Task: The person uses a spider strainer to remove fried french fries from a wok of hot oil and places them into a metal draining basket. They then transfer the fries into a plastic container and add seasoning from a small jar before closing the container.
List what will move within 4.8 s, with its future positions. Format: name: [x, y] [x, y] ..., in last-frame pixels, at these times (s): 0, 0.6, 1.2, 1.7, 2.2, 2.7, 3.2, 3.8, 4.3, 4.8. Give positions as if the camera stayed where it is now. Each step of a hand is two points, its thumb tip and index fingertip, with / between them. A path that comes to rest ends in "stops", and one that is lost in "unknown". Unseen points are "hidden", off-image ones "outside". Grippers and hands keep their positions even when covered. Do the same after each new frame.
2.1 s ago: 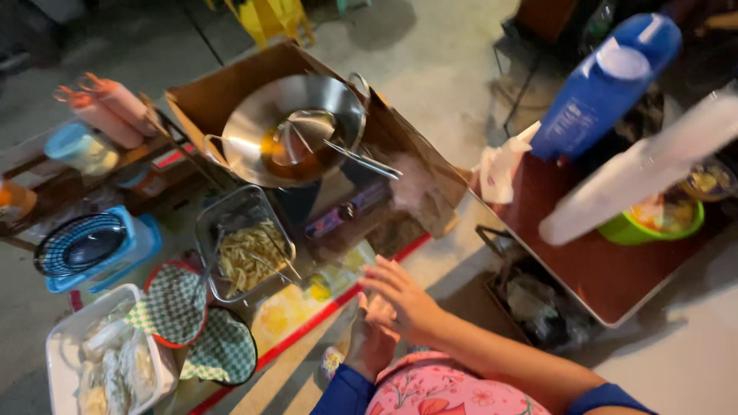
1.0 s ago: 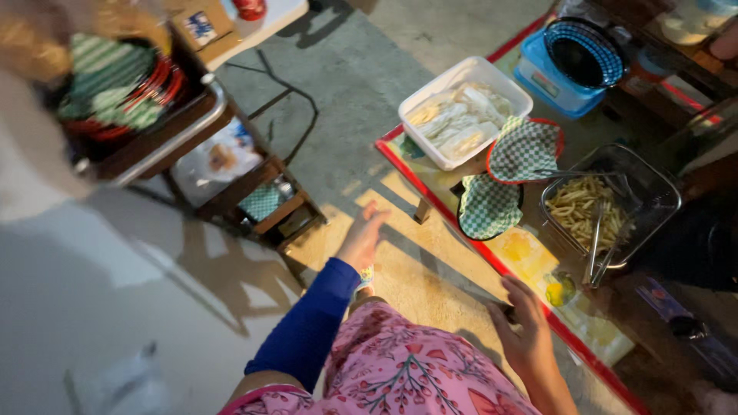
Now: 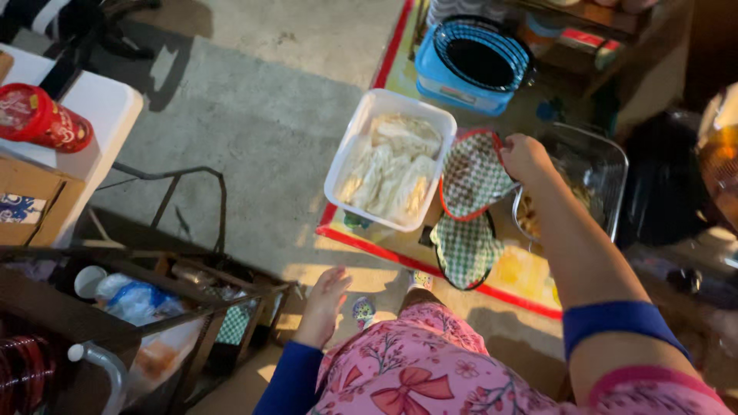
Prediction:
red basket with checkered paper liner: [474, 174] [481, 171] [656, 304] [638, 321] [655, 309] stops
empty black oval plastic basket: [482, 54] [482, 54] [482, 54] [482, 54] [482, 54] [482, 54] [482, 54] [482, 54] [482, 54] [479, 71]
pink cloth: hidden hidden [520, 157] [520, 157] [508, 159] [497, 161] [493, 149] [499, 159] stops
left hand: [344, 284]/[341, 269] [355, 278]/[354, 269] [414, 279]/[417, 270] [450, 257]/[449, 244] [501, 182]/[480, 152] [482, 150]/[479, 149] [486, 162]/[484, 158] [466, 233]/[461, 230] [380, 228]/[374, 215] [358, 227]/[348, 213]
right hand: [500, 150]/[505, 141] [514, 144]/[515, 139] [698, 327]/[694, 325] [646, 342]/[640, 342] [655, 376]/[652, 385] [637, 393]/[642, 385] [584, 398]/[595, 390] [550, 340]/[549, 336] [530, 182]/[525, 179] [518, 94]/[523, 97]

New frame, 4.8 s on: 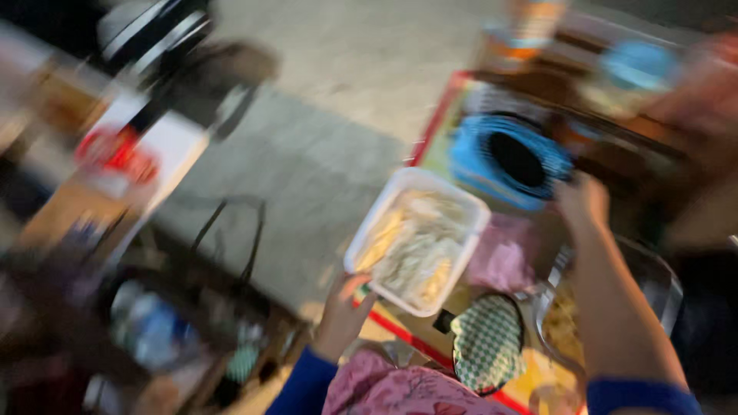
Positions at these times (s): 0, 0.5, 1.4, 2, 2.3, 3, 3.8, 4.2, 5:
empty black oval plastic basket: [521, 157] [422, 221] hidden hidden hidden hidden hidden hidden hidden
clear rectangular plastic container: [496, 187] [496, 187] [496, 187] [545, 190] [536, 175] [406, 183] [395, 198] [370, 222] [470, 264]
blue plastic lid: [503, 161] [503, 161] [503, 161] [557, 172] [546, 159] [423, 165] [544, 155] [535, 175] [564, 167]
left hand: [375, 297]/[367, 280] [372, 213]/[381, 212] [24, 220]/[24, 234] [324, 177]/[316, 169] [397, 208]/[394, 197] [377, 184]/[424, 196] [350, 185]/[398, 198] [317, 205]/[376, 215] [422, 188]/[480, 230]
right hand: [558, 185]/[562, 187] [478, 214]/[474, 216] [424, 229]/[424, 220] [560, 220]/[569, 206] [552, 203]/[560, 196] [415, 245]/[428, 216] [609, 200]/[605, 208] [570, 214]/[568, 216] [498, 328]/[509, 298]

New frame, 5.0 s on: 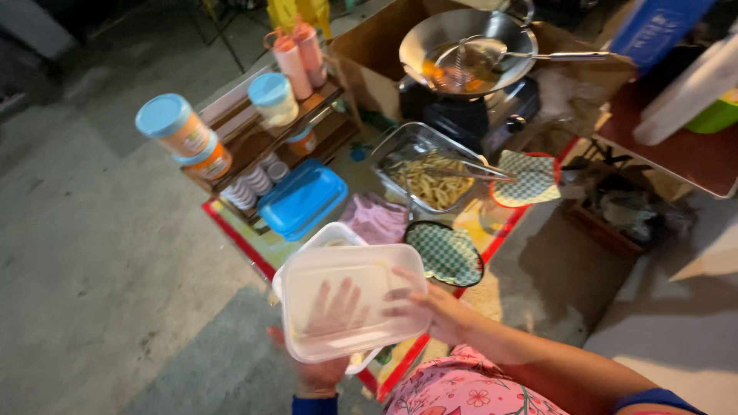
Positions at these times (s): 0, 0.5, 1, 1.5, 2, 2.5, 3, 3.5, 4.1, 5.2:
clear rectangular plastic container: [354, 301] [420, 288] [501, 223] [507, 264] [408, 278] [305, 255] [342, 215] [351, 203] [345, 198] [345, 198]
metal tongs: [470, 171] [470, 171] [470, 171] [470, 171] [470, 171] [470, 171] [470, 171] [456, 161] [446, 145] [452, 151]
small mesh strainer with metal handle: [407, 190] [407, 190] [407, 190] [407, 190] [407, 190] [407, 190] [407, 190] [407, 190] [388, 167] [411, 167]
left hand: [267, 332]/[326, 282] [335, 346]/[322, 291] [413, 321]/[387, 278] [470, 294]/[438, 270] [384, 329]/[361, 316] [280, 282]/[270, 276] [315, 228]/[289, 225] [329, 216]/[289, 224] [395, 218]/[386, 212] [392, 225]/[387, 230]
right hand: [413, 294]/[394, 269] [470, 255]/[451, 243] [556, 199]/[525, 196] [548, 221]/[523, 221] [524, 209]/[515, 196] [485, 224]/[479, 216] [514, 202]/[513, 194] [477, 183]/[479, 161] [467, 157]/[467, 157] [472, 163]/[471, 158]

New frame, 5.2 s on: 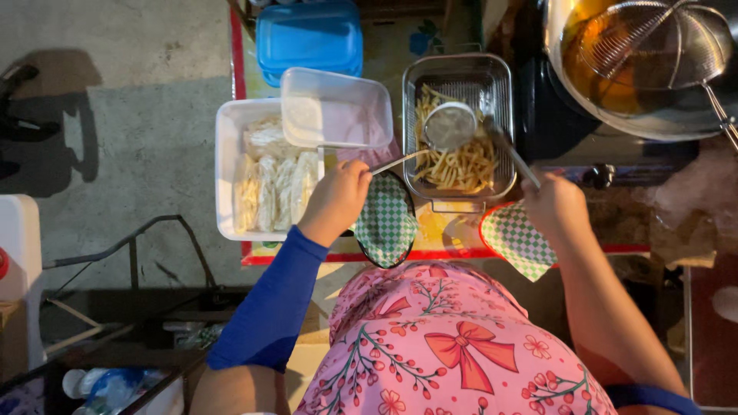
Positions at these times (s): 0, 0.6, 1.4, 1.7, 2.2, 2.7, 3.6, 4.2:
metal tongs: [512, 154] [497, 120] [528, 161] [519, 172] [490, 171] [471, 146] [495, 130] [493, 133]
small mesh strainer with metal handle: [438, 135] [424, 147] hidden hidden [432, 99] [432, 101] [444, 78] [439, 81]
portion of cooked french fries: [455, 156] [455, 156] [455, 156] [455, 156] [455, 156] [455, 156] [455, 156] [455, 139]
left hand: [367, 173]/[363, 172] [366, 167]/[362, 168] [404, 124]/[403, 120] [417, 129]/[415, 128] [399, 132]/[399, 132] [395, 140]/[397, 138] [389, 135]/[394, 111] [386, 134]/[388, 118]
right hand: [523, 183]/[532, 175] [513, 143]/[514, 134] [551, 184]/[561, 186] [547, 186]/[562, 196] [521, 192]/[523, 210] [491, 174]/[489, 171] [521, 166]/[520, 181] [519, 166]/[519, 183]

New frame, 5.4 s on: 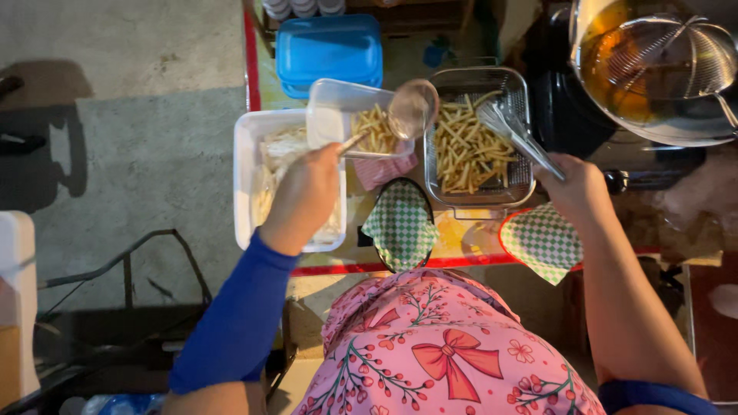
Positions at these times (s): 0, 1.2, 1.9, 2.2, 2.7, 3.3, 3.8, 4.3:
metal tongs: [520, 138] [469, 129] [503, 125] [494, 117] [483, 115] [499, 179] [485, 165] [499, 155]
small mesh strainer with metal handle: [404, 114] [436, 159] [447, 168] [450, 174] [443, 169] [429, 129] [415, 133] [413, 142]
left hand: [333, 162]/[338, 146] [375, 224]/[374, 210] [385, 221]/[387, 210] [391, 222]/[394, 215] [383, 222]/[386, 213] [371, 199]/[373, 186] [362, 208]/[360, 195] [360, 213]/[360, 200]
right hand: [531, 166]/[543, 152] [486, 158]/[484, 162] [522, 160]/[519, 167] [516, 152]/[510, 149] [508, 153]/[512, 130] [531, 202]/[529, 215] [513, 189]/[507, 191] [526, 184]/[525, 193]

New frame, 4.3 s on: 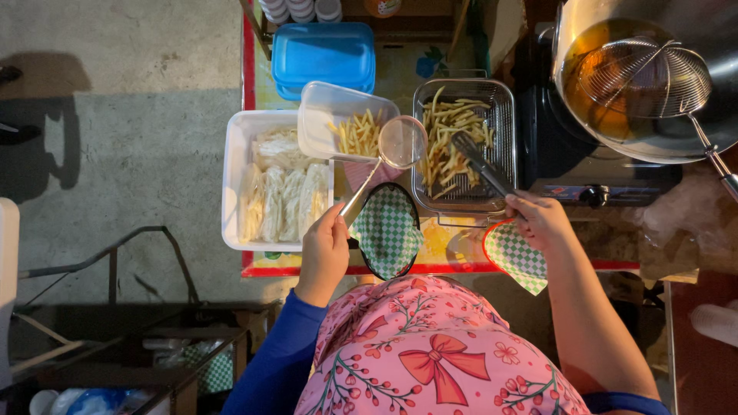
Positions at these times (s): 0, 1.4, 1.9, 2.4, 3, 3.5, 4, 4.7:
metal tongs: [485, 167] [503, 187] [506, 182] [450, 133] [493, 198] [481, 201] stops
small mesh strainer with metal handle: [394, 151] [495, 117] [423, 100] [322, 115] [464, 187] [255, 204] stops
left hand: [342, 218]/[343, 205] [356, 206]/[360, 193] [326, 214]/[330, 196] [294, 219]/[297, 198] [421, 223]/[419, 213] [337, 216]/[335, 227] [312, 137]/[290, 138] [283, 168]/[296, 161]
right hand: [511, 197]/[509, 206] [514, 216]/[522, 201] [524, 211]/[526, 200] [465, 168]/[474, 149] [495, 224]/[519, 207] [502, 210]/[512, 194] [396, 154]/[400, 138] [494, 186]/[493, 171]

